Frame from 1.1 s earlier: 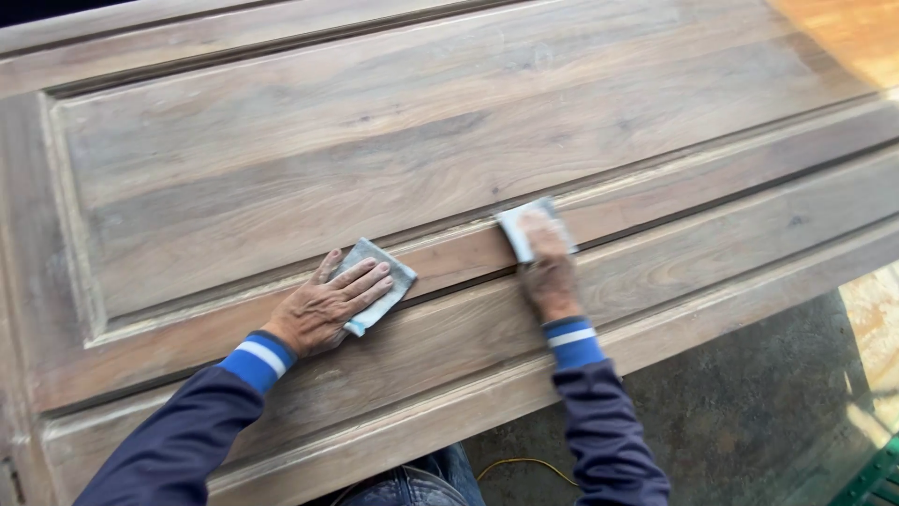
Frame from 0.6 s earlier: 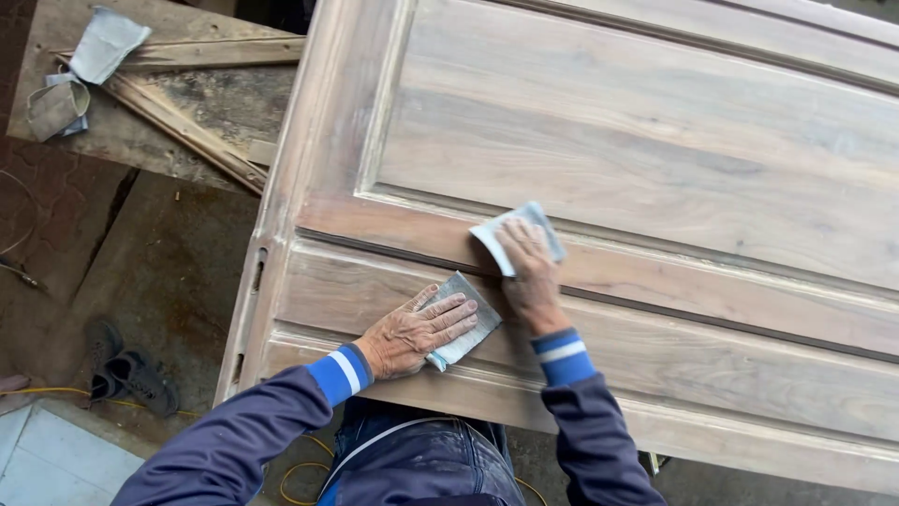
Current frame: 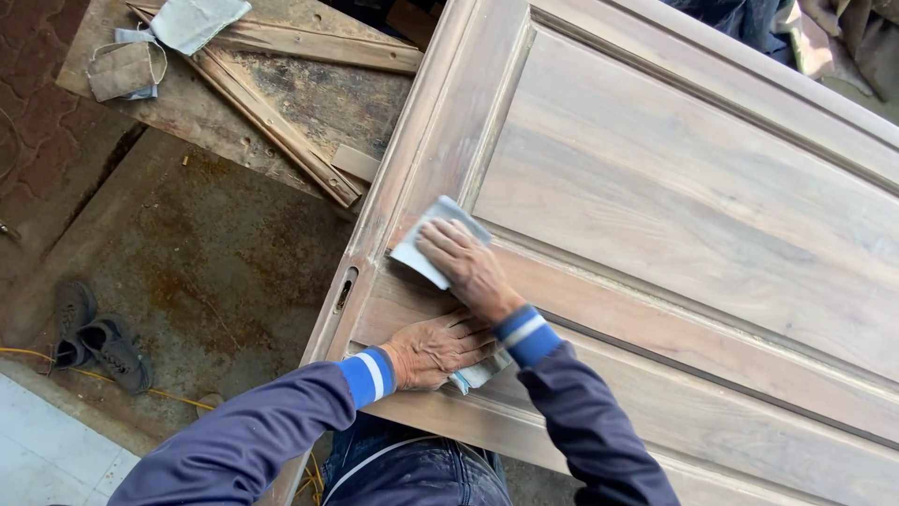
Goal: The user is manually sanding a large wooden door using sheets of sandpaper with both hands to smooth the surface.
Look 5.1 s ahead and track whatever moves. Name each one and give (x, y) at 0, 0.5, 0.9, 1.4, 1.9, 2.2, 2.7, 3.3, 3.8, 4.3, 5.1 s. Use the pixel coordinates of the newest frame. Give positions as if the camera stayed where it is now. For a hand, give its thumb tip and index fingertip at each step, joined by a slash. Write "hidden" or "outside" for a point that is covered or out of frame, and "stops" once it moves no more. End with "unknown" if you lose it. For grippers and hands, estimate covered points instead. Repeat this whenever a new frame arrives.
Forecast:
folded gray sandpaper sheet: (440, 242) (444, 254) (476, 266) (471, 264) (473, 256) (496, 254) (459, 248) (451, 238) (514, 271) (616, 307) (583, 301)
folded gray sandpaper sheet: (478, 365) (482, 364) (479, 359) (477, 360) (477, 359) (478, 352) (472, 364) (496, 329) (464, 364) (485, 343) (484, 343)
right hand: (454, 260)/(429, 238) (452, 272)/(428, 247) (471, 285)/(445, 260) (470, 286)/(445, 259) (468, 281)/(445, 247) (493, 276)/(475, 247) (466, 277)/(452, 236) (458, 267)/(455, 225) (513, 291)/(514, 259) (595, 321)/(601, 295) (565, 314)/(565, 286)

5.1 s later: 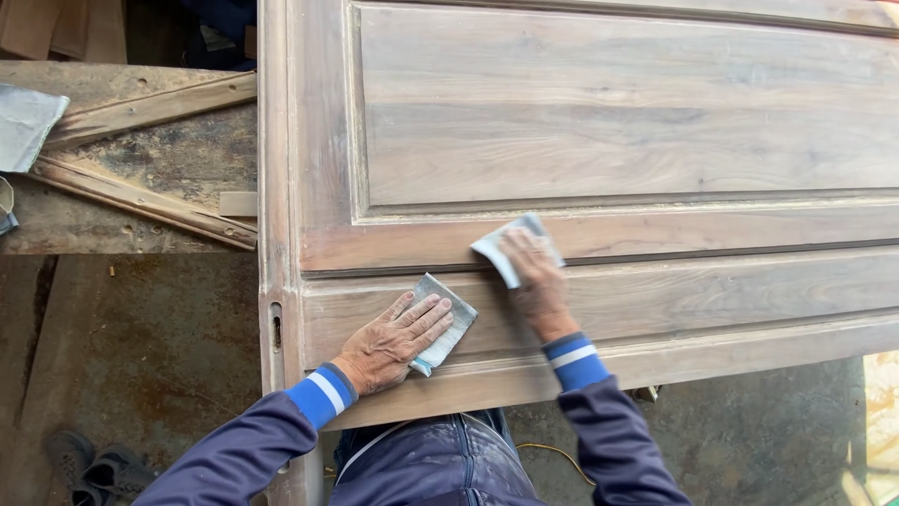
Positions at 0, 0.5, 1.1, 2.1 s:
folded gray sandpaper sheet: (517, 249) (549, 245) (646, 273) (672, 299)
folded gray sandpaper sheet: (440, 322) (438, 319) (438, 319) (397, 285)
left hand: (420, 352)/(451, 317) (421, 351)/(449, 315) (423, 351)/(443, 300) (383, 306)/(402, 270)
right hand: (507, 267)/(496, 242) (533, 262)/(521, 240) (628, 283)/(621, 265) (662, 312)/(663, 288)

